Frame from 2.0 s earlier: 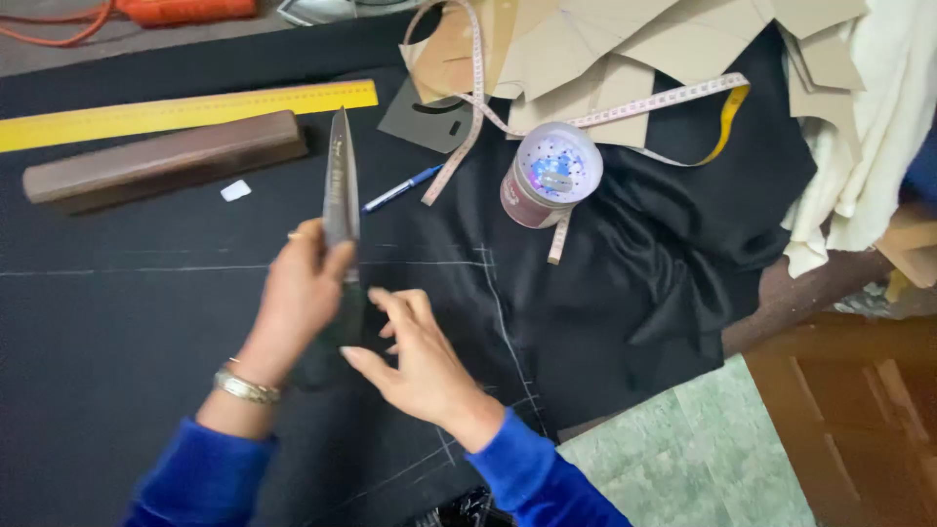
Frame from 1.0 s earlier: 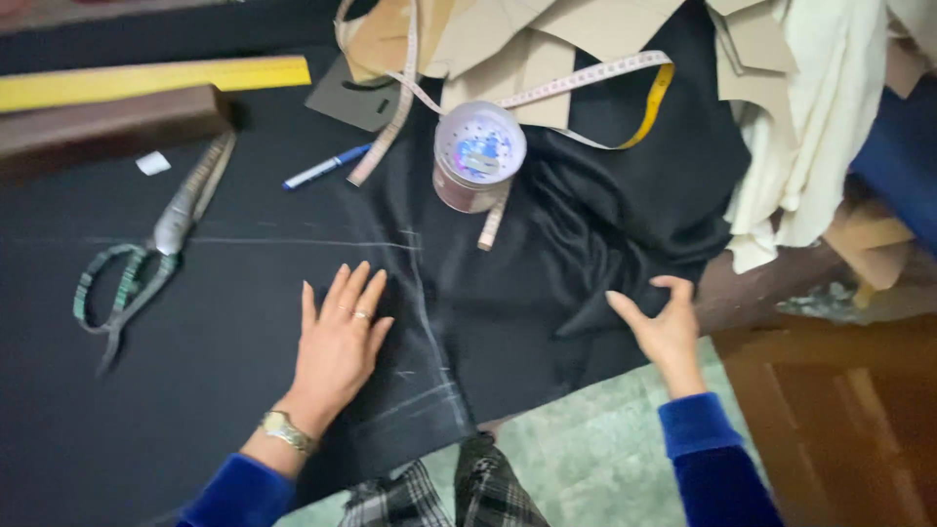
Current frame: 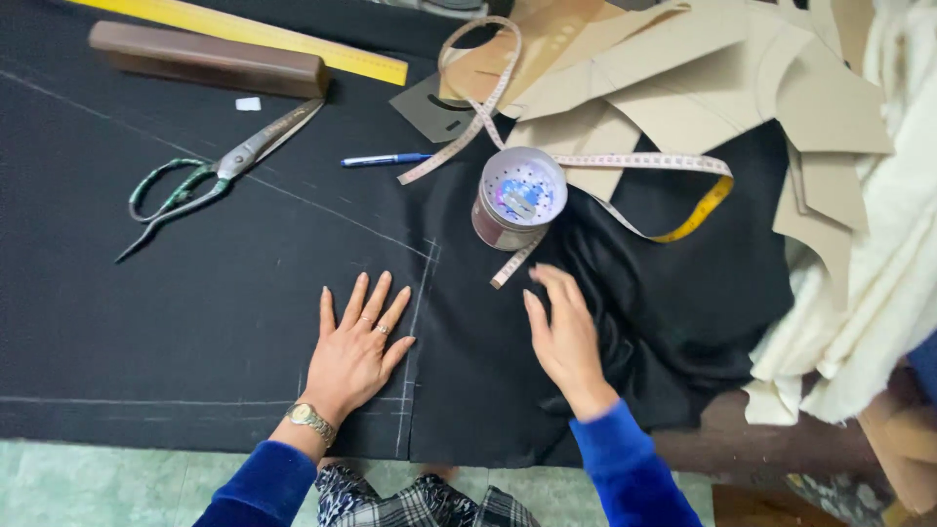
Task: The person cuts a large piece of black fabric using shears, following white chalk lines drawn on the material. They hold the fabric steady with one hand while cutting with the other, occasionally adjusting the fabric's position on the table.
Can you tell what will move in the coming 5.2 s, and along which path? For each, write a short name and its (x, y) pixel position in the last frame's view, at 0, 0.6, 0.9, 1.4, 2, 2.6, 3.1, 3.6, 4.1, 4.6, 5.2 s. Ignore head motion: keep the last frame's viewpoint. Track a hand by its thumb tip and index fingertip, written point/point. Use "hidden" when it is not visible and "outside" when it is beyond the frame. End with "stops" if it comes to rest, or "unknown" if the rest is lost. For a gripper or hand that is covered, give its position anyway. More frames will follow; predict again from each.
round tin of pins: (518, 198) (518, 198) (518, 198) (518, 198) (518, 198) (518, 198) (514, 196) (511, 199) (344, 27) outside outside
left hand: (412, 341)/(409, 291) (409, 336)/(405, 285) (393, 280)/(387, 235) (402, 264)/(401, 222) (425, 369)/(421, 311) (465, 440)/(462, 374) (404, 391)/(393, 340) (235, 283)/(223, 229) (121, 233)/(101, 183) (64, 232)/(56, 195) (182, 223)/(193, 155)
right hand: (530, 292)/(530, 272) (528, 273)/(536, 241) (495, 267)/(492, 246) (420, 250)/(421, 215) (451, 344)/(461, 293) (515, 336)/(534, 296) (476, 215)/(526, 137) (464, 198)/(520, 131) (274, 11)/outside outside (317, 203)/(315, 204)

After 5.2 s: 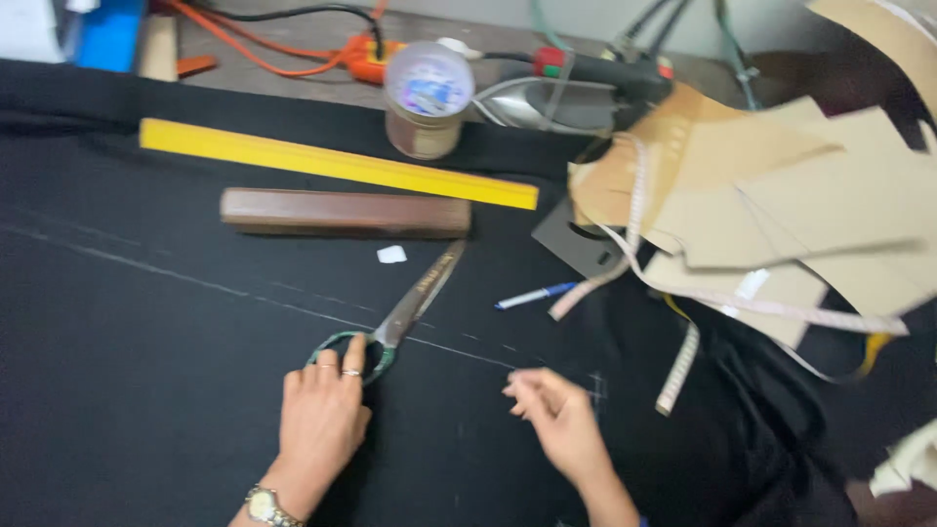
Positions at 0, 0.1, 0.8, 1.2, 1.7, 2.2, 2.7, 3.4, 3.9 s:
green-handled tailor's shears: (387, 334) (384, 334) (372, 363) (475, 442) outside outside outside outside outside
large black fabric with chalk lines: (439, 366) (439, 366) (439, 366) (439, 366) (439, 366) (439, 366) (457, 349) (469, 358) (469, 362)
left hand: (355, 408)/(358, 334) (357, 407)/(357, 333) (340, 439)/(335, 387) (448, 519)/(463, 510) outside outside outside outside outside
right hand: (520, 386)/(510, 381) (539, 409)/(529, 396) (593, 396)/(603, 356) (651, 470)/(638, 432) outside outside outside outside outside

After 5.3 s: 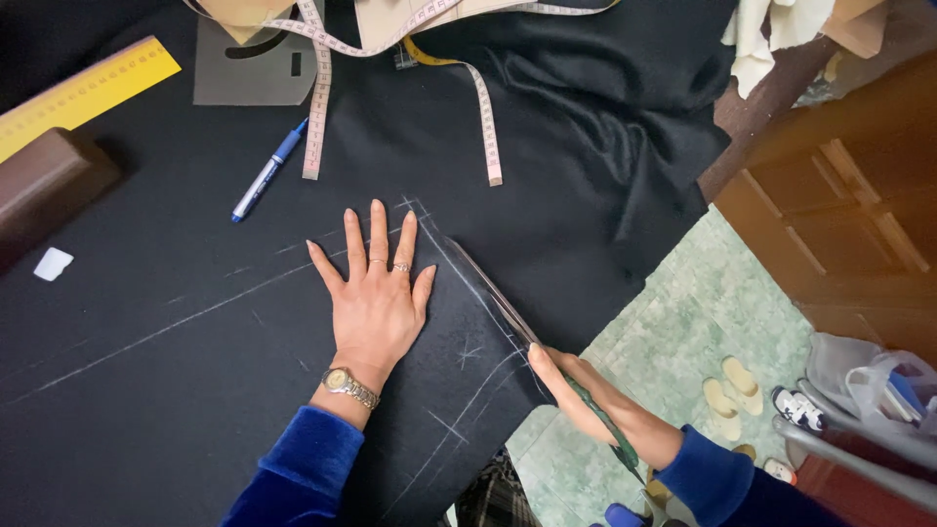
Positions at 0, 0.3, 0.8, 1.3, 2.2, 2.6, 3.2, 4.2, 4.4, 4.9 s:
green-handled tailor's shears: (536, 346) (534, 344) (521, 329) (525, 325) (504, 304) (504, 304) (493, 294) (484, 277) stops
left hand: (434, 266)/(412, 215) (433, 266)/(413, 213) (434, 263)/(407, 210) (436, 261)/(410, 207) (435, 260)/(395, 205) stops
right hand: (545, 389)/(515, 364) (522, 349)/(564, 381) (505, 332)/(497, 350) (510, 330)/(532, 368) (492, 317)/(500, 349) (489, 315)/(516, 352) (475, 294)/(479, 319) (461, 271)/(480, 293) (461, 277)/(473, 299) (462, 275)/(478, 312)

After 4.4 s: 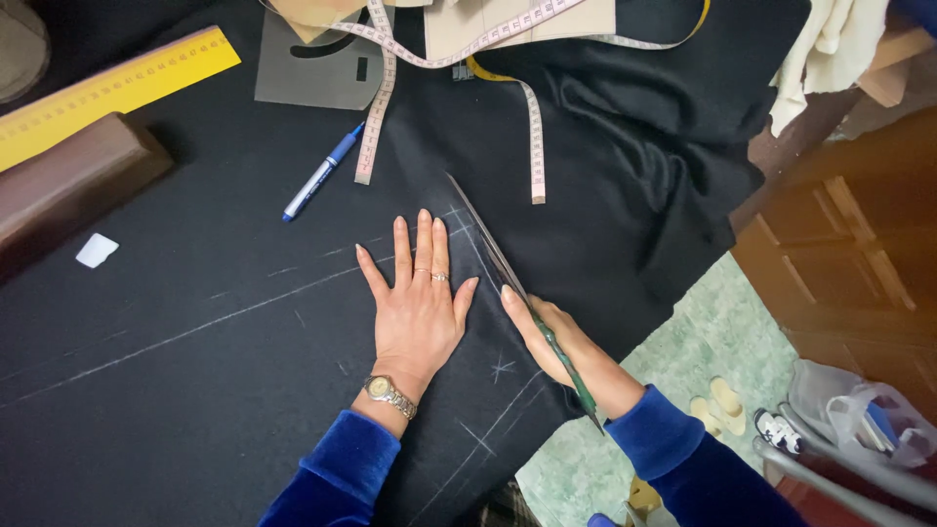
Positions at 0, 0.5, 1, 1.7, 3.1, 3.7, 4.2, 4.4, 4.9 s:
green-handled tailor's shears: (521, 296) (520, 295) (516, 291) (518, 288) (665, 259) (612, 216) (608, 187) (617, 177) (623, 168)
large black fabric with chalk lines: (378, 274) (377, 273) (377, 273) (381, 274) (425, 298) (404, 301) (391, 308) (401, 304) (409, 305)
left hand: (476, 279)/(441, 223) (476, 277)/(441, 222) (475, 278)/(440, 223) (478, 278)/(443, 222) (582, 353)/(554, 309) (584, 348)/(543, 314) (602, 333)/(569, 304) (581, 326)/(553, 307) (598, 290)/(578, 278)
right hand: (501, 296)/(506, 316) (499, 292)/(510, 329) (491, 290)/(499, 299) (493, 280)/(507, 322) (664, 283)/(691, 273) (609, 242)/(636, 236) (607, 214)/(634, 192) (615, 206)/(642, 183) (618, 179)/(652, 182)

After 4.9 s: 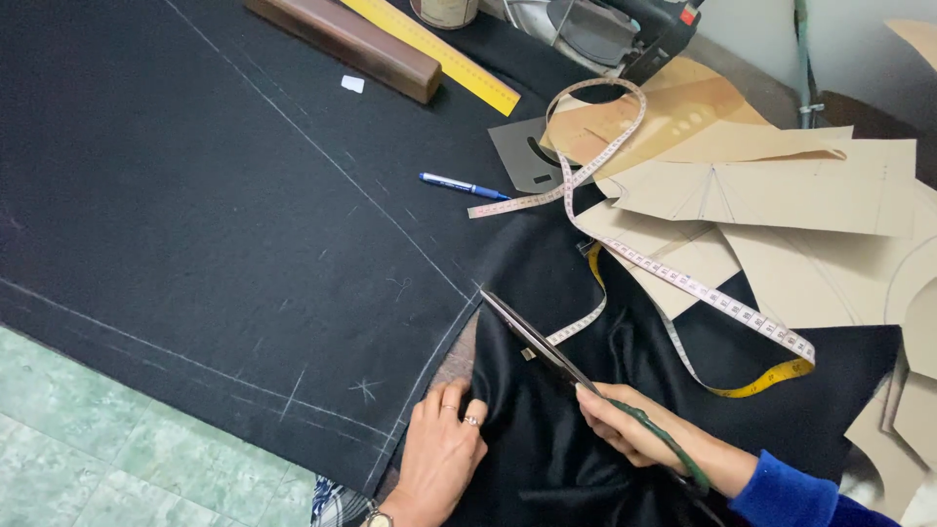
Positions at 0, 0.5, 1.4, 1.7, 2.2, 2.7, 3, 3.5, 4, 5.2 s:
green-handled tailor's shears: (586, 385) (586, 394) (557, 366) (550, 349) (539, 331) (537, 328) (537, 329) (523, 315) (523, 314) (503, 292)
left hand: (478, 441)/(478, 409) (500, 429)/(502, 410) (457, 315)/(441, 265) (457, 312)/(441, 264) (459, 312)/(443, 262) (459, 311)/(442, 260) (459, 309)/(443, 261) (459, 309)/(430, 259) stops
right hand: (575, 385)/(590, 419) (589, 379)/(591, 438) (558, 359)/(553, 399) (552, 354)/(552, 384) (540, 337)/(549, 368) (536, 332)/(559, 368) (530, 333)/(559, 362) (513, 321)/(531, 349) (506, 313)/(517, 351) (484, 289)/(506, 326)

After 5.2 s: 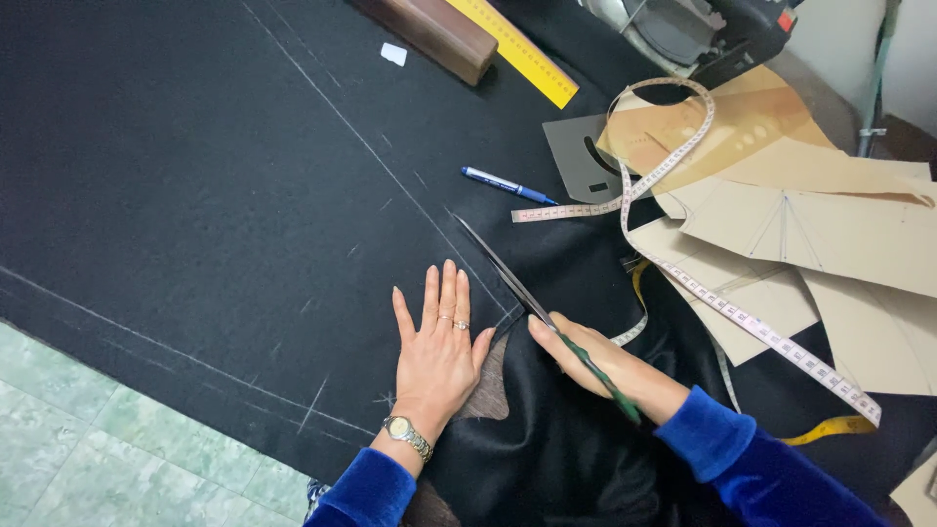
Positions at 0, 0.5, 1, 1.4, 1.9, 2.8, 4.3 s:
green-handled tailor's shears: (543, 316) (531, 303) (522, 292) (516, 285) (514, 278) (499, 267) (560, 346)
large black fabric with chalk lines: (425, 278) (425, 276) (424, 278) (420, 278) (418, 274) (410, 267) (394, 249)
left hand: (494, 328)/(465, 274) (493, 329)/(464, 274) (493, 330)/(464, 275) (494, 331)/(464, 276) (492, 330)/(462, 272) (485, 334)/(454, 274) (370, 182)/(371, 137)
right hand: (527, 314)/(540, 349) (520, 300)/(528, 332) (498, 296)/(516, 321) (504, 285)/(517, 312) (500, 282)/(510, 312) (484, 272)/(498, 301) (562, 358)/(549, 390)

